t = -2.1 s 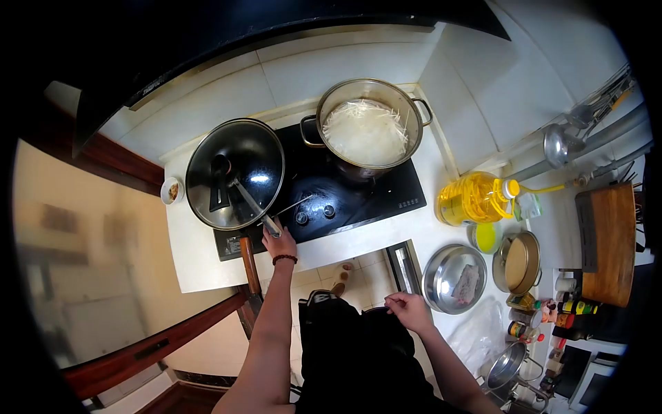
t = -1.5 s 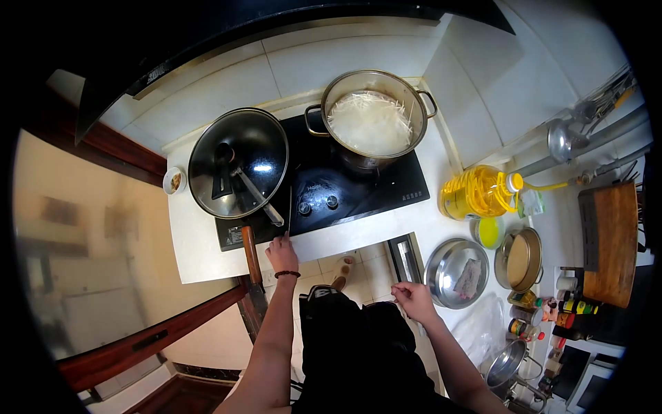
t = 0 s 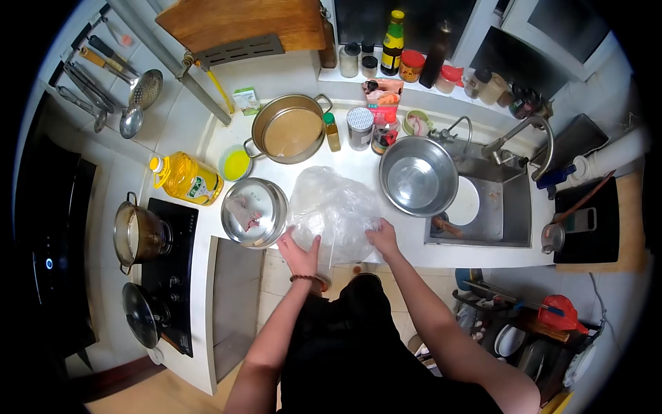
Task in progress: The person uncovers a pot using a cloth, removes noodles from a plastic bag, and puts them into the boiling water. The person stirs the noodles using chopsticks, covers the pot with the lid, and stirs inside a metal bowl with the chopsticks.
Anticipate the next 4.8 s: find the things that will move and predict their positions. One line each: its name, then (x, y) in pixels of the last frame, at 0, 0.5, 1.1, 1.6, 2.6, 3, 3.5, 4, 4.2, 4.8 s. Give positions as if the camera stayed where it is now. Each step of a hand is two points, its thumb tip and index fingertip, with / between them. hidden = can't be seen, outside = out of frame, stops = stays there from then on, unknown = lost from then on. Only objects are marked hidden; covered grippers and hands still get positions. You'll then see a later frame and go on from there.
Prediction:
clear plastic bag: (332, 212) (345, 208) (419, 389) (431, 394) (459, 367) (455, 403) hidden hidden hidden hidden
left hand: (311, 235)/(293, 229) (352, 259)/(358, 251) (406, 382)/(419, 373) (431, 387)/(434, 382) (423, 364)/(422, 361) (416, 369)/(428, 373) (273, 313)/(267, 303) (227, 291)/(228, 288) (194, 254)/(197, 252) (140, 23)/(145, 24)
right hand: (365, 231)/(369, 220) (360, 253)/(365, 245) (408, 406)/(425, 400) (425, 398)/(435, 396) (434, 374)/(449, 373) (404, 385)/(417, 372) (249, 360)/(241, 341) (230, 242)/(233, 240) (204, 180)/(207, 179) outside

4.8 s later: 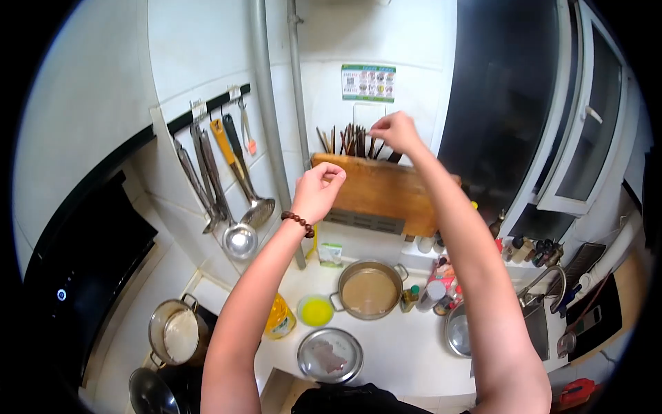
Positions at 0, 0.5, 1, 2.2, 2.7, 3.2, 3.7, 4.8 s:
pair of dark chopsticks: hidden (357, 145) (375, 112) (203, 388) (155, 321) (168, 327) (175, 338) (165, 325)
left hand: (343, 174)/(339, 175) (328, 173)/(326, 175) (338, 168)/(333, 167) (193, 393)/(208, 382) (172, 395)/(179, 391) (168, 380)/(173, 377) (166, 374)/(170, 372) (165, 374)/(169, 371)
right hand: (371, 134)/(375, 132) (364, 132)/(368, 133) (381, 67)/(384, 71) (202, 380)/(208, 384) (151, 317)/(155, 316) (163, 327)/(170, 325) (171, 344)/(177, 340) (159, 324)/(165, 324)

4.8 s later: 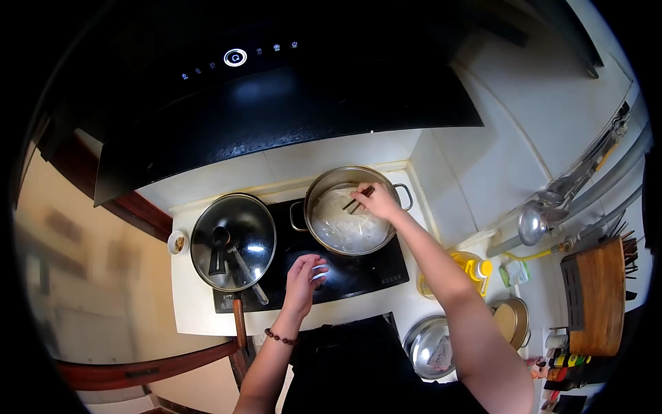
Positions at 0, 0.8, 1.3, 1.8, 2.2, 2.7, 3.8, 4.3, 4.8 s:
pair of dark chopsticks: (359, 200) (381, 181) (362, 214) (335, 228) (358, 204) (349, 187) (363, 220) (360, 188) (363, 208)
left hand: (311, 258)/(317, 258) (313, 259)/(320, 260) (313, 258)/(320, 259) (315, 258)/(322, 259) (315, 260)/(322, 261) (315, 262)/(323, 262) (323, 268)/(330, 270) stops
right hand: (353, 194)/(358, 198) (374, 177)/(378, 179) (354, 209)/(362, 213) (327, 225)/(335, 227) (352, 203)/(356, 204) (346, 188)/(348, 187) (353, 219)/(360, 217) (355, 183)/(359, 183) (356, 204)/(361, 207)

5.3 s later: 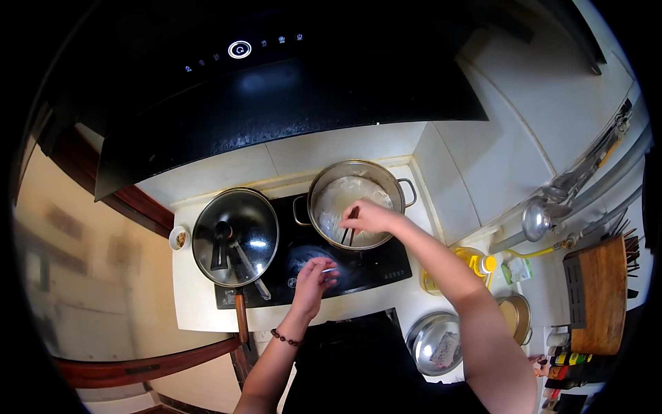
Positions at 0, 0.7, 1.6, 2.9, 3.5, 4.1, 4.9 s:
pair of dark chopsticks: (351, 226) (373, 188) (360, 194) (486, 398) (502, 393) (495, 371) (468, 365)
domed steel pot lid: (437, 343) (437, 343) (437, 343) (437, 343) (439, 343) (400, 348) (359, 202)
small gray cloth: (446, 349) (446, 349) (446, 349) (446, 349) (451, 344) (411, 354) (363, 172)
left hand: (321, 261)/(328, 262) (324, 264)/(331, 265) (320, 264)/(327, 266) (413, 348)/(412, 350) (457, 350)/(444, 346) (417, 362)/(402, 358) (367, 184)/(348, 178)
right hand: (342, 219)/(351, 224) (366, 184)/(371, 184) (351, 199)/(355, 196) (503, 405)/(489, 402) (514, 392)/(503, 394) (513, 365)/(499, 371) (495, 366)/(475, 367)

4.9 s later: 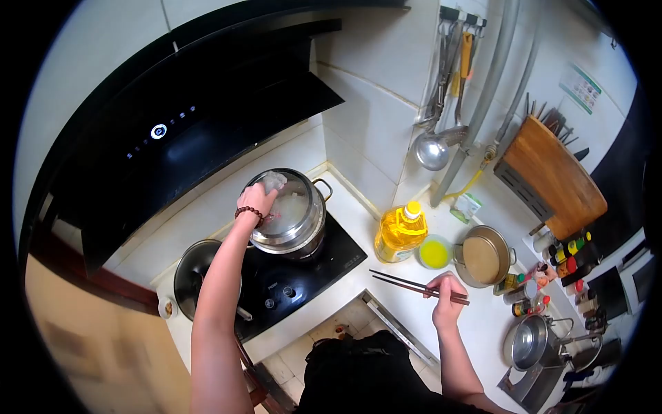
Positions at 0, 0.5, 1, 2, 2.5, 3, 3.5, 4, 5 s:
pair of dark chopsticks: (419, 288) (418, 288) (404, 277) (514, 323) (541, 368) (534, 366) (521, 361) (507, 338) (511, 305)
small gray cloth: (272, 185) (275, 183) (272, 177) (416, 285) stops
steel mixing bowl: (528, 343) (528, 343) (528, 343) (528, 343) (528, 343) (524, 343) (503, 339) (477, 323) (477, 310)
left hand: (275, 191)/(263, 193) (280, 187)/(266, 186) (276, 180)/(266, 184) (431, 288)/(422, 287) (503, 331)/(499, 331) (513, 330)/(511, 331) (487, 330)/(485, 331) (455, 321)/(454, 321) (417, 313)/(413, 313)
right hand: (446, 277)/(431, 288) (442, 278)/(428, 289) (428, 266)/(416, 279) (526, 312)/(516, 323) (539, 364)/(539, 368) (530, 364)/(530, 366) (516, 360)/(517, 364) (502, 338)/(505, 343) (509, 302)/(506, 307)

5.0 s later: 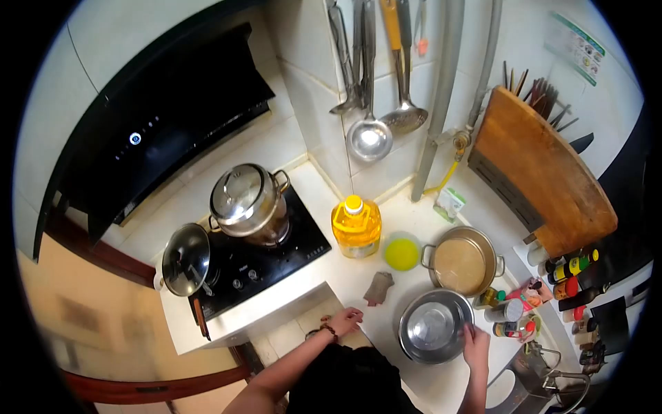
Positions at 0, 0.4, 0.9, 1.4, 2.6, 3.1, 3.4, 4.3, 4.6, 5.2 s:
pair of dark chopsticks: (471, 331) (422, 319) (355, 305) (264, 275) (276, 258) (304, 258) (307, 254) (252, 206) (232, 193) (236, 181)
domed steel pot lid: (244, 199) (244, 199) (244, 199) (244, 199) (246, 197) (249, 200) (239, 196) (195, 248) (190, 247) (188, 249)
small gray cloth: (379, 288) (380, 285) (343, 296) (254, 279) (224, 178) (233, 177) (216, 183) (162, 260) (161, 264) (157, 266)
left hand: (363, 315)/(362, 315) (379, 301)/(371, 289) (327, 293)/(330, 292) (227, 272)/(240, 257) (210, 186)/(212, 175) (231, 178)/(225, 175) (213, 182)/(207, 181) (159, 261)/(156, 255) (153, 264)/(151, 260) (150, 270)/(146, 264)
right hand: (467, 327)/(465, 332) (415, 315)/(414, 316) (347, 300)/(348, 302) (241, 273)/(250, 262) (253, 256)/(260, 252) (280, 254)/(287, 252) (282, 250)/(290, 250) (256, 192)/(259, 202) (230, 185)/(235, 188) (233, 181)/(236, 180)

